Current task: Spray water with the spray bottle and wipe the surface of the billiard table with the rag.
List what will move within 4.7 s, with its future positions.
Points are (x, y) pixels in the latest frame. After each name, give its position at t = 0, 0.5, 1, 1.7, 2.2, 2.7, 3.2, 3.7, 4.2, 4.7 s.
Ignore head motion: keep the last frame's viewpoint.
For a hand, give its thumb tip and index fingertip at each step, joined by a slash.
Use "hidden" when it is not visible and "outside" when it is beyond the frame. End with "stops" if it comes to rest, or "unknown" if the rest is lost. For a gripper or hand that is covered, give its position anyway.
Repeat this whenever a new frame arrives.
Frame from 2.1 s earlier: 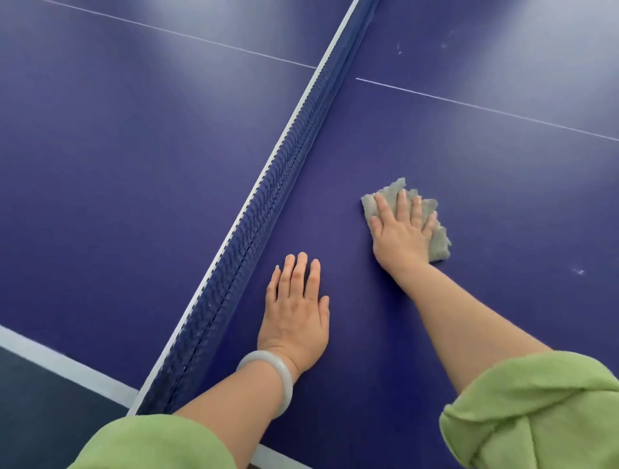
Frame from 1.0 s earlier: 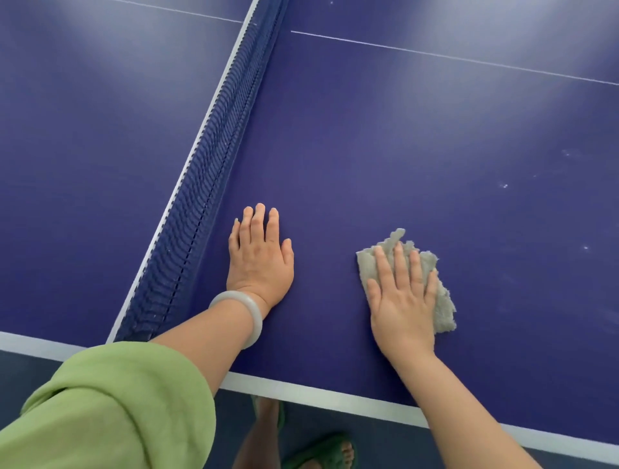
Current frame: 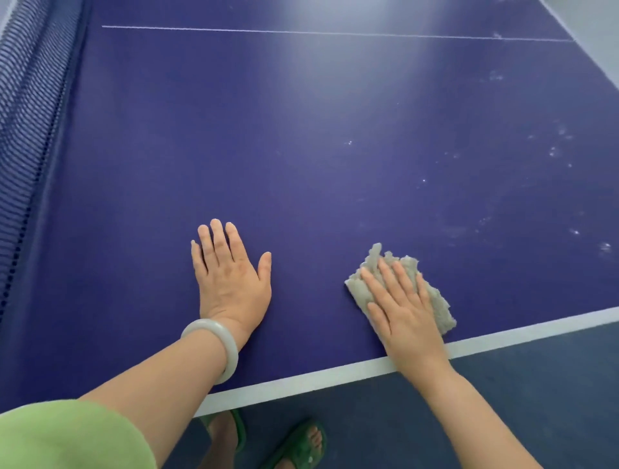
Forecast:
gray rag: (400, 293) (441, 270) (418, 243) (432, 244) (435, 271) (453, 296) (518, 298) (542, 298) (544, 303) (543, 269)
left hand: (262, 254)/(223, 226) (257, 252)/(224, 223) (257, 251)/(224, 223) (257, 251)/(224, 221) (255, 251)/(224, 224) (354, 257)/(339, 224) (391, 257)/(356, 222) (391, 257)/(357, 222) (391, 257)/(356, 223) (389, 256)/(352, 229)
right hand: (375, 301)/(369, 270) (420, 261)/(427, 233) (396, 239)/(400, 211) (408, 229)/(430, 209) (410, 257)/(424, 235) (425, 284)/(438, 257) (494, 283)/(510, 261) (520, 282)/(535, 263) (521, 288)/(535, 266) (519, 257)/(534, 237)

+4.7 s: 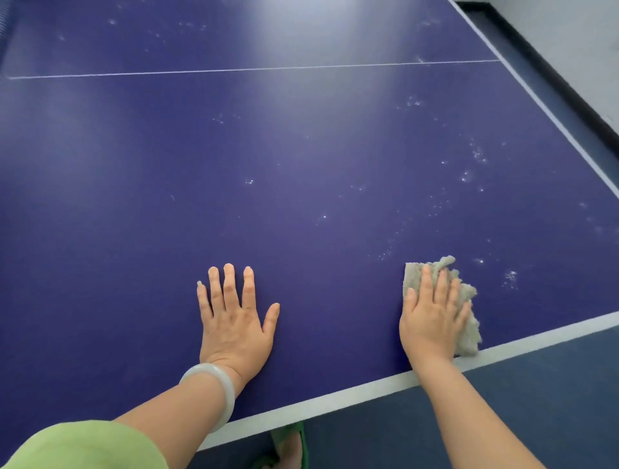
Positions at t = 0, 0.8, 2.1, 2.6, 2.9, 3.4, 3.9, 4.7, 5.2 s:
gray rag: (440, 304) (335, 275) (507, 309) (540, 290) (475, 299) (495, 278) (515, 248) (495, 295) (579, 295)
left hand: (273, 303)/(244, 273) (273, 304)/(244, 278) (361, 291)/(329, 263) (360, 291)/(329, 264) (361, 290)/(330, 264) (361, 290)/(330, 264) (362, 287)/(332, 258) (367, 285)/(341, 257) (454, 264)/(410, 242)
right hand: (416, 293)/(433, 269) (311, 282)/(315, 251) (484, 315)/(477, 286) (518, 287)/(513, 263) (451, 299)/(454, 270) (472, 268)/(486, 246) (494, 237)/(509, 221) (472, 291)/(478, 267) (555, 295)/(549, 269)

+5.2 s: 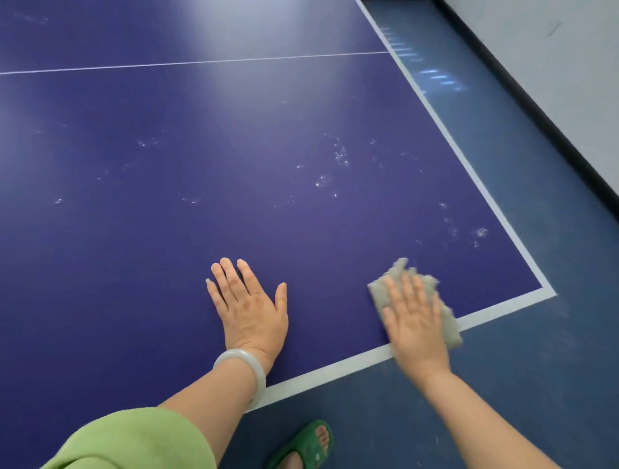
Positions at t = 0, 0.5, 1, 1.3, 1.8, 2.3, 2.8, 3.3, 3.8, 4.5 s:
gray rag: (414, 307) (424, 300) (391, 300) (441, 284) (419, 250) (418, 250) (488, 219) (490, 244) (497, 221) (498, 223)
left hand: (279, 283)/(235, 261) (275, 284)/(235, 262) (276, 284)/(236, 262) (277, 283)/(237, 260) (277, 284)/(237, 270) (363, 258)/(344, 230) (383, 258)/(346, 242) stops
right hand: (390, 308)/(393, 278) (405, 308)/(398, 279) (375, 318)/(360, 288) (419, 274)/(432, 249) (399, 250)/(398, 227) (398, 252)/(398, 229) (473, 226)/(460, 207) (475, 253)/(458, 232) (490, 230)/(473, 211) (495, 233)/(482, 213)

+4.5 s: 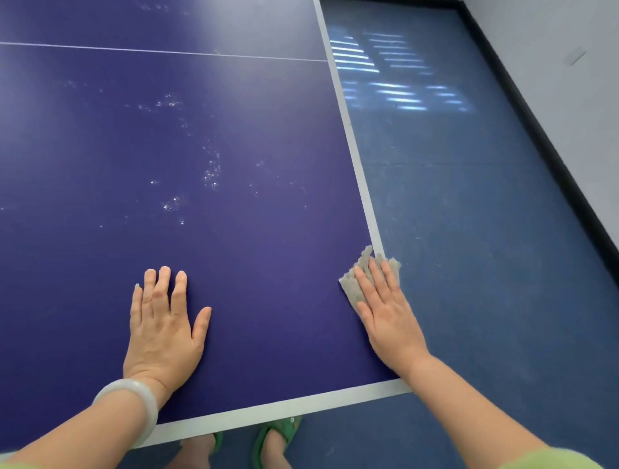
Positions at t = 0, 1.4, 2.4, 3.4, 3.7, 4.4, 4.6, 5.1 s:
gray rag: (374, 285) (278, 205) (327, 182) (318, 209) (302, 221) (300, 223) (212, 262) (169, 224)
left hand: (206, 309)/(178, 279) (203, 301)/(179, 282) (205, 302)/(178, 282) (204, 307)/(179, 282) (204, 308)/(180, 280) (157, 296)/(144, 266) (71, 280)/(38, 261) (76, 288)/(44, 269)
right hand: (364, 299)/(362, 268) (255, 212)/(252, 185) (306, 184)/(308, 159) (293, 204)/(307, 179) (282, 231)/(278, 205) (274, 223)/(286, 196) (185, 274)/(189, 240) (146, 233)/(146, 202)

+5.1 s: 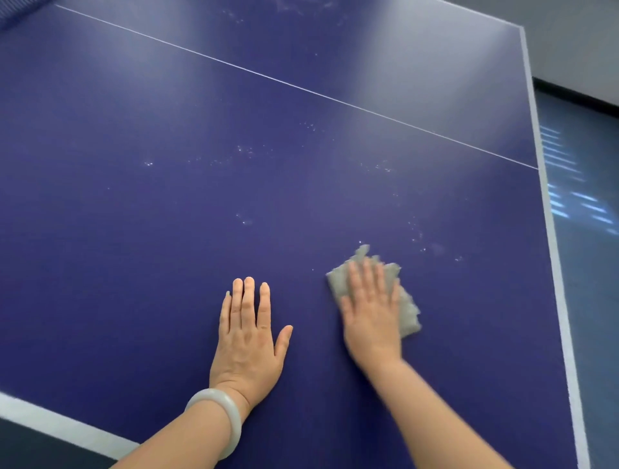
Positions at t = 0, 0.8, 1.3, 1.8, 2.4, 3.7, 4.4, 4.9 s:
gray rag: (372, 293) (428, 271) (438, 275) (472, 282) (552, 276) (496, 195) (439, 177) (444, 204)
left hand: (285, 325)/(258, 290) (284, 326)/(259, 290) (284, 324)/(257, 288) (375, 283)/(359, 253) (412, 264)/(379, 241) (426, 256)/(379, 247) (415, 263)/(377, 247) (416, 262)/(377, 246)
right hand: (349, 294)/(355, 262) (412, 260)/(424, 238) (417, 268)/(427, 244) (451, 279)/(454, 253) (534, 267)/(541, 246) (477, 194)/(473, 175) (421, 182)/(411, 165) (425, 205)/(421, 184)

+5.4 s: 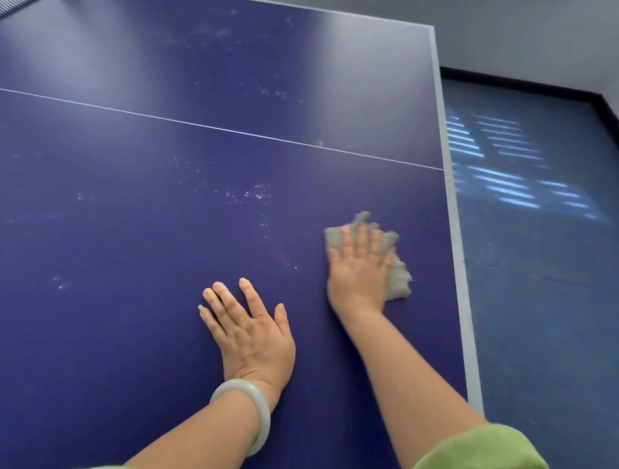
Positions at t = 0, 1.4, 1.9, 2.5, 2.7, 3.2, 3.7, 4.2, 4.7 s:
gray rag: (367, 257) (299, 232) (288, 208) (220, 220) (354, 226) (389, 269) (252, 298) (244, 298) (246, 304)
left hand: (273, 305)/(237, 282) (190, 309)/(172, 268) (195, 311)/(177, 280) (190, 308)/(172, 269) (194, 310)/(177, 278) (195, 310)/(176, 275) (187, 307)/(172, 271) (33, 339)/(47, 298) (21, 310)/(28, 279)
right hand: (339, 249)/(354, 222) (270, 234)/(279, 206) (260, 210)/(268, 185) (192, 236)/(190, 209) (326, 223)/(335, 200) (361, 265)/(372, 237) (219, 293)/(239, 259) (218, 291)/(237, 260) (221, 289)/(249, 263)

